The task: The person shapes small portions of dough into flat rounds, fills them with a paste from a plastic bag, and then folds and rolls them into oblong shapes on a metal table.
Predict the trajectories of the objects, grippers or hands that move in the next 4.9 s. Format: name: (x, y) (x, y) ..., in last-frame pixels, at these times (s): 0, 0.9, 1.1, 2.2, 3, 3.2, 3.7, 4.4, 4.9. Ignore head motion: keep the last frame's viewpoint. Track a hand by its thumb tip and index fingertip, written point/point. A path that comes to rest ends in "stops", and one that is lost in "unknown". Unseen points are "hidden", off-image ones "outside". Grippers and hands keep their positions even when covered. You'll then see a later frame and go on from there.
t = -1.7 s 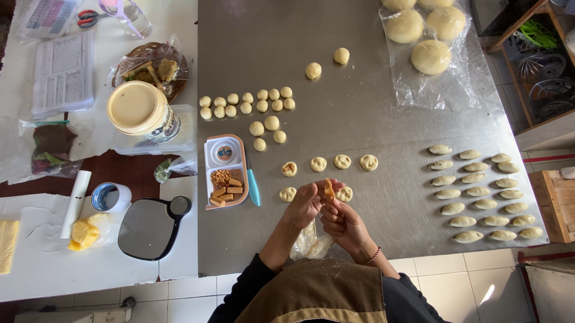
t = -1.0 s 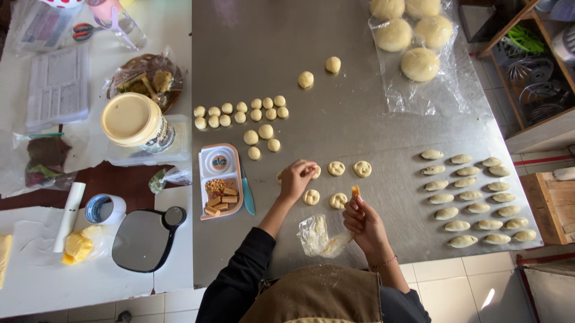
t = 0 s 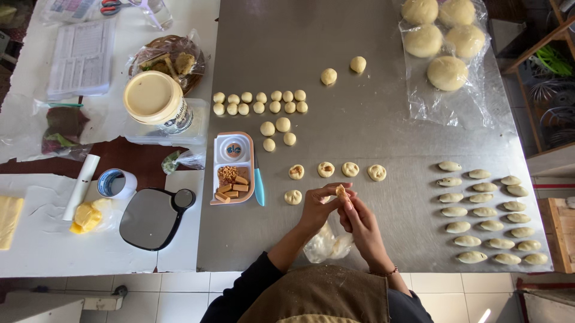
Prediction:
clear plastic bag of paste: (328, 240) (323, 235) (322, 236) (339, 224) (349, 229) (350, 235) (348, 239) (344, 242) (340, 242)
left hand: (346, 198)/(350, 193) (346, 191)/(354, 195) (343, 188)/(351, 193) (339, 144)/(346, 147) (354, 180)/(355, 158) (359, 177)/(358, 160) (367, 202)/(377, 198) (358, 196)/(368, 191) (359, 196)/(365, 200)
right hand: (352, 202)/(338, 201) (352, 202)/(345, 211) (350, 200)/(342, 208) (376, 196)/(371, 204) (388, 204)/(383, 199) (383, 205)/(376, 197) (371, 203)/(365, 206) (369, 202)/(359, 210) (365, 206)/(357, 219)

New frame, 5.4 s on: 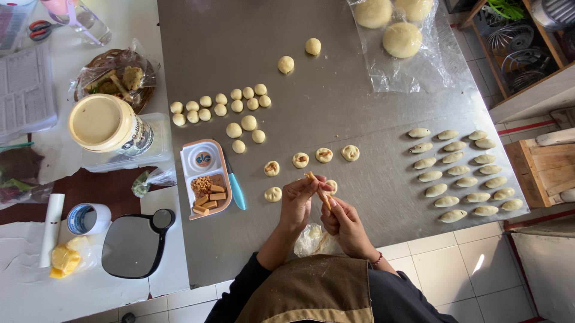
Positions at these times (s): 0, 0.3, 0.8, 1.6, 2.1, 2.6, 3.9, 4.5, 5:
clear plastic bag of paste: (316, 238) (316, 238) (323, 237) (367, 236) (382, 223) (361, 231) (304, 233) (299, 247) (302, 248)
left hand: (315, 184)/(321, 182) (313, 182)/(319, 181) (322, 178)/(326, 178) (339, 160)/(338, 155) (356, 155)/(355, 154) (363, 186)/(368, 173) (291, 186)/(299, 180) (301, 205)/(309, 195) (297, 197)/(305, 198)
right hand: (334, 201)/(331, 215) (334, 202)/(331, 216) (344, 200)/(340, 213) (389, 198)/(385, 208) (409, 182)/(403, 193) (371, 187)/(366, 198) (303, 199)/(298, 205) (311, 199)/(309, 213) (305, 208)/(298, 200)

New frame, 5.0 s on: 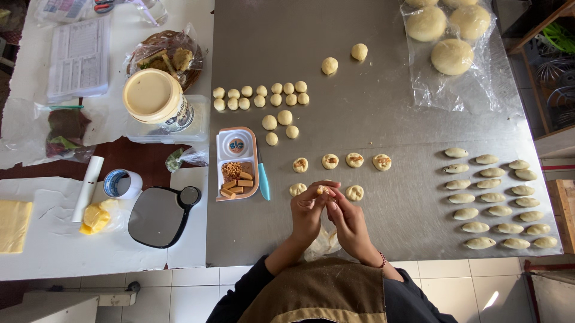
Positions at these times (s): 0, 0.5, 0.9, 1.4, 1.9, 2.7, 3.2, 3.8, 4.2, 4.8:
clear plastic bag of paste: (323, 242) (319, 240) (321, 242) (316, 240) (315, 236) (334, 228) (333, 225) (341, 211) (348, 207) (354, 204)
left hand: (326, 192)/(334, 194) (332, 203)/(344, 202) (327, 196)/(337, 198) (313, 194)/(321, 195) (310, 195)/(317, 188) (290, 190)/(294, 183) (298, 191)/(298, 184) (341, 210)/(341, 217) (341, 214)/(339, 228) (342, 215)/(336, 232)
right hand: (332, 204)/(325, 196) (342, 200)/(347, 214) (338, 200)/(345, 215) (331, 205)/(337, 221) (328, 206)/(334, 218) (347, 199)/(347, 213) (353, 193)/(350, 205) (353, 181)/(347, 178) (366, 181)/(358, 183) (397, 166)/(394, 165)

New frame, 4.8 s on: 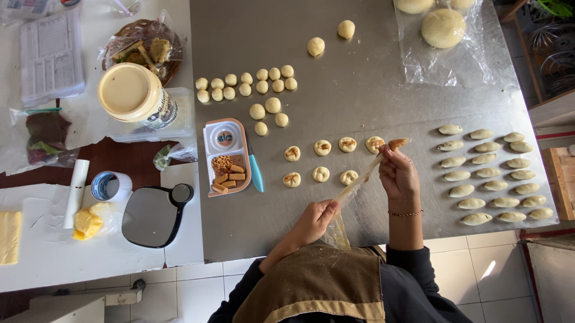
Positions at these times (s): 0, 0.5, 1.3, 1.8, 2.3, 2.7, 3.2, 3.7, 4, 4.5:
clear plastic bag of paste: (349, 192) (354, 195) (321, 223) (328, 221) (331, 215) (327, 214) (333, 219) (333, 219) (333, 219) (328, 199)
left hand: (336, 205)/(331, 222) (343, 209)/(338, 223) (332, 186)/(332, 175) (334, 186)/(335, 181) (330, 175)/(338, 174) (337, 187)/(337, 180) (322, 185)/(321, 178) (324, 185)/(320, 166) (312, 179)/(307, 160) (323, 204)/(328, 205)
right hand: (390, 149)/(387, 149) (407, 148)/(402, 148) (335, 188)/(334, 182) (338, 188)/(342, 188) (340, 192)/(344, 173) (342, 191)/(342, 177) (363, 192)/(361, 186) (380, 189)/(378, 184) (372, 190)/(371, 183) (381, 149)/(379, 140)

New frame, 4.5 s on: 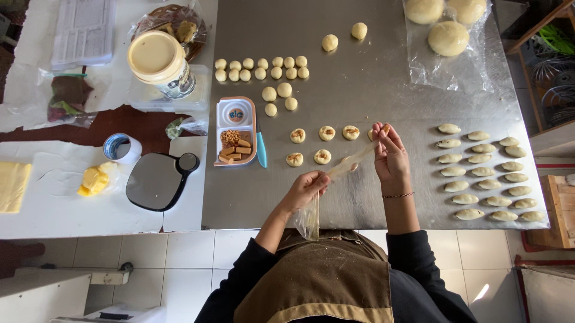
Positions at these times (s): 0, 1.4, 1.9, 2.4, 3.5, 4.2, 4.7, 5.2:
clear plastic bag of paste: (331, 178) (363, 144) (325, 117) (317, 136) (332, 143) (329, 135) stops
left hand: (325, 181)/(329, 186) (353, 136)/(362, 136) (282, 110)/(294, 115) (286, 111)/(292, 123) (323, 148)/(328, 155) (293, 132)/(317, 117) (330, 153)/(318, 129) (319, 152)/(313, 140)
right hand: (385, 135)/(384, 126) (377, 145)/(391, 111) (377, 123)/(368, 125) (354, 148)/(347, 154) (370, 135)/(362, 137) (380, 136)/(373, 134) (347, 150)/(353, 139) (357, 152)/(353, 145)

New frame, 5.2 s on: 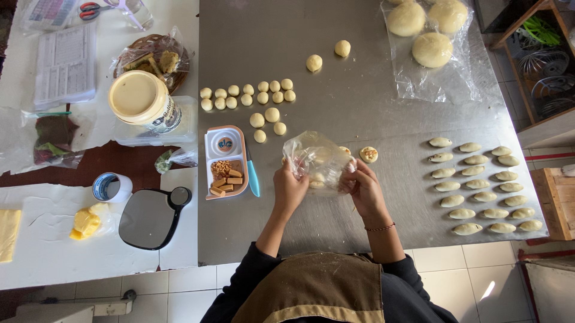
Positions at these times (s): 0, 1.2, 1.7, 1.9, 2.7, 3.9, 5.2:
clear plastic bag of paste: (317, 160) (328, 140) (334, 131) (335, 131) (286, 134) (281, 149) (307, 147)
left hand: (310, 174)/(303, 162) (326, 140)/(338, 151) (331, 121)/(335, 138) (332, 120)/(336, 139) (281, 132)/(287, 152) (271, 147)/(275, 162) (303, 160)/(300, 149)
right hand: (349, 173)/(344, 166) (336, 165)/(331, 168) (345, 170)/(344, 185) (349, 173)/(346, 187) (361, 200)/(363, 173) (342, 197)/(343, 188) (323, 169)/(320, 167)

